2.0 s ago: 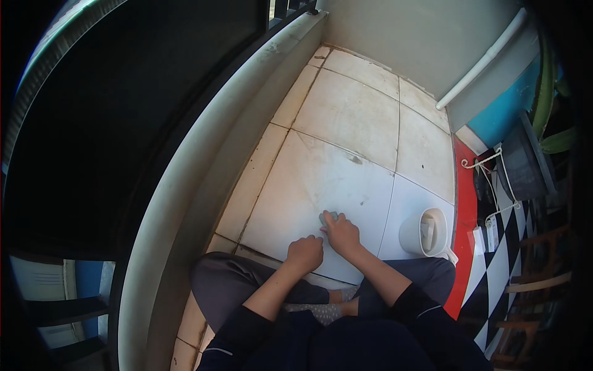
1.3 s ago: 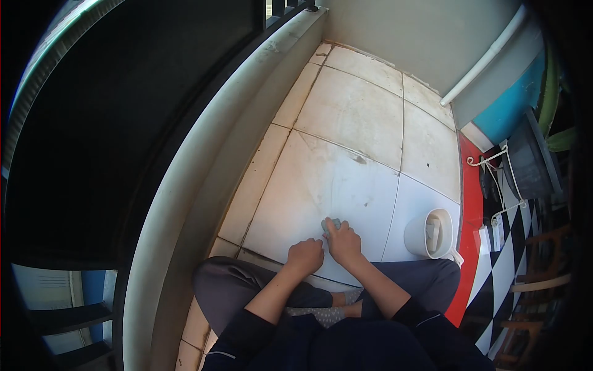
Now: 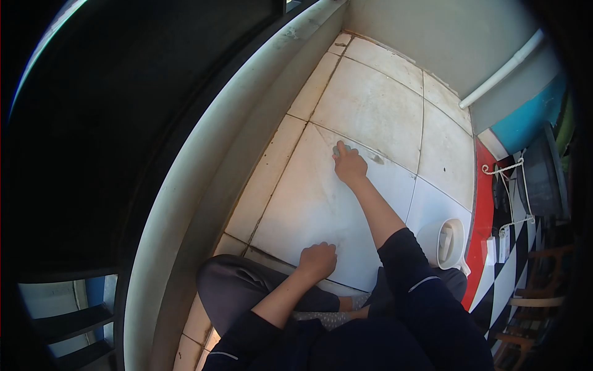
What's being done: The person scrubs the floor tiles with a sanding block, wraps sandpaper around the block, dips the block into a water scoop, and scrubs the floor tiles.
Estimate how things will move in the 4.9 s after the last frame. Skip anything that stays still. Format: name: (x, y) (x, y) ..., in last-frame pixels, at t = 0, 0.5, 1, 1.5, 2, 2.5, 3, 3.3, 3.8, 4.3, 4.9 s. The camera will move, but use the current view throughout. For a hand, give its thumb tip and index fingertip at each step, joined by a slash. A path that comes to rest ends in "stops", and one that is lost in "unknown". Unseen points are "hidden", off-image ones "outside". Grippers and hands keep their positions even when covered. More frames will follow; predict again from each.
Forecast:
small grey-green sanding block: (340, 151) (342, 204) (331, 133) (341, 210) (333, 138) (341, 185) (341, 164) (346, 201) (343, 146) (347, 157) (395, 170)
right hand: (335, 156)/(340, 144) (337, 209)/(340, 195) (325, 137)/(332, 129) (335, 213)/(338, 198) (329, 143)/(334, 134) (335, 190)/(340, 175) (334, 169)/(340, 157) (339, 206)/(343, 191) (338, 150)/(343, 140) (343, 163)/(347, 150) (388, 168)/(395, 161)

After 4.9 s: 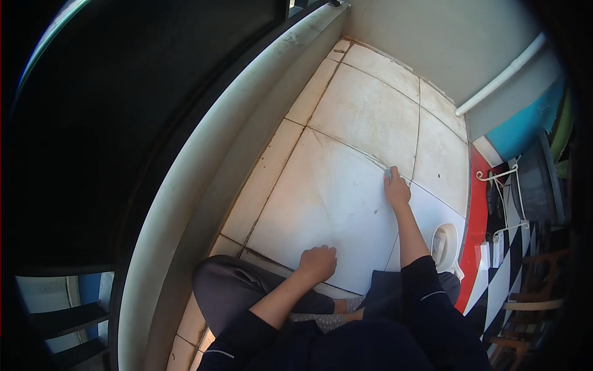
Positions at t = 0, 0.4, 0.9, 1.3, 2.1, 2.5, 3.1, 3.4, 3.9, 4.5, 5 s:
small grey-green sanding block: (390, 175) (340, 143) (388, 166) (344, 143) (331, 140) (374, 159) (340, 143) (366, 158) (308, 128) (310, 132) (299, 144)
right hand: (384, 174)/(390, 167) (335, 144)/(342, 137) (377, 163)/(386, 156) (338, 145)/(346, 137) (326, 142)/(334, 135) (367, 159)/(376, 153) (333, 144)/(342, 137) (356, 157)/(366, 152) (301, 129)/(310, 122) (303, 136)/(308, 127) (301, 150)/(298, 139)

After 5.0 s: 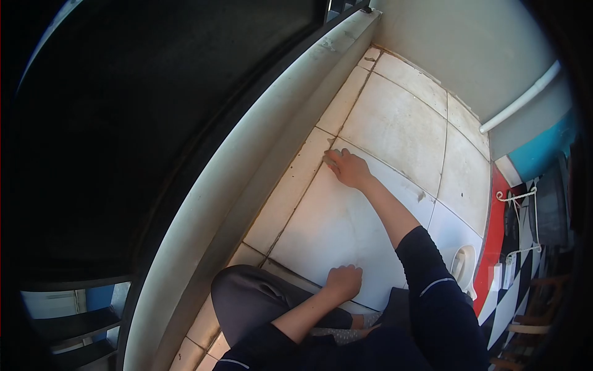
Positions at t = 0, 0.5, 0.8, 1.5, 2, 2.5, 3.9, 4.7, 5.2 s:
small grey-green sanding block: (331, 156) (329, 159) (336, 138) (328, 160) (321, 158) (330, 155) (335, 144) (338, 143) (339, 136)
right hand: (332, 162)/(329, 150) (330, 165)/(325, 154) (333, 144)/(332, 133) (329, 165)/(327, 155) (321, 161)/(321, 152) (328, 157)/(326, 148) (330, 149)/(332, 141) (331, 150)/(332, 141) (334, 142)/(333, 134)

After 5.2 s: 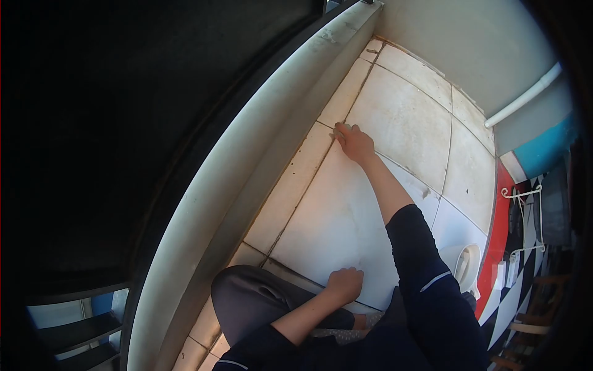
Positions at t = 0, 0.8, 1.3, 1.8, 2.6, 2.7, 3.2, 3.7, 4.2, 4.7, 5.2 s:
small grey-green sanding block: (341, 131) (341, 131) (332, 140) (341, 128) (334, 138) (338, 128) (328, 145) (321, 159) (329, 146) (326, 155) (320, 165)
right hand: (336, 138)/(335, 129) (338, 138)/(335, 129) (334, 142)/(330, 133) (337, 136)/(334, 128) (334, 140)/(328, 132) (334, 140)/(329, 132) (328, 149)/(322, 142) (325, 159)/(319, 151) (327, 155)/(321, 145) (325, 165)/(319, 154) (324, 167)/(316, 157)

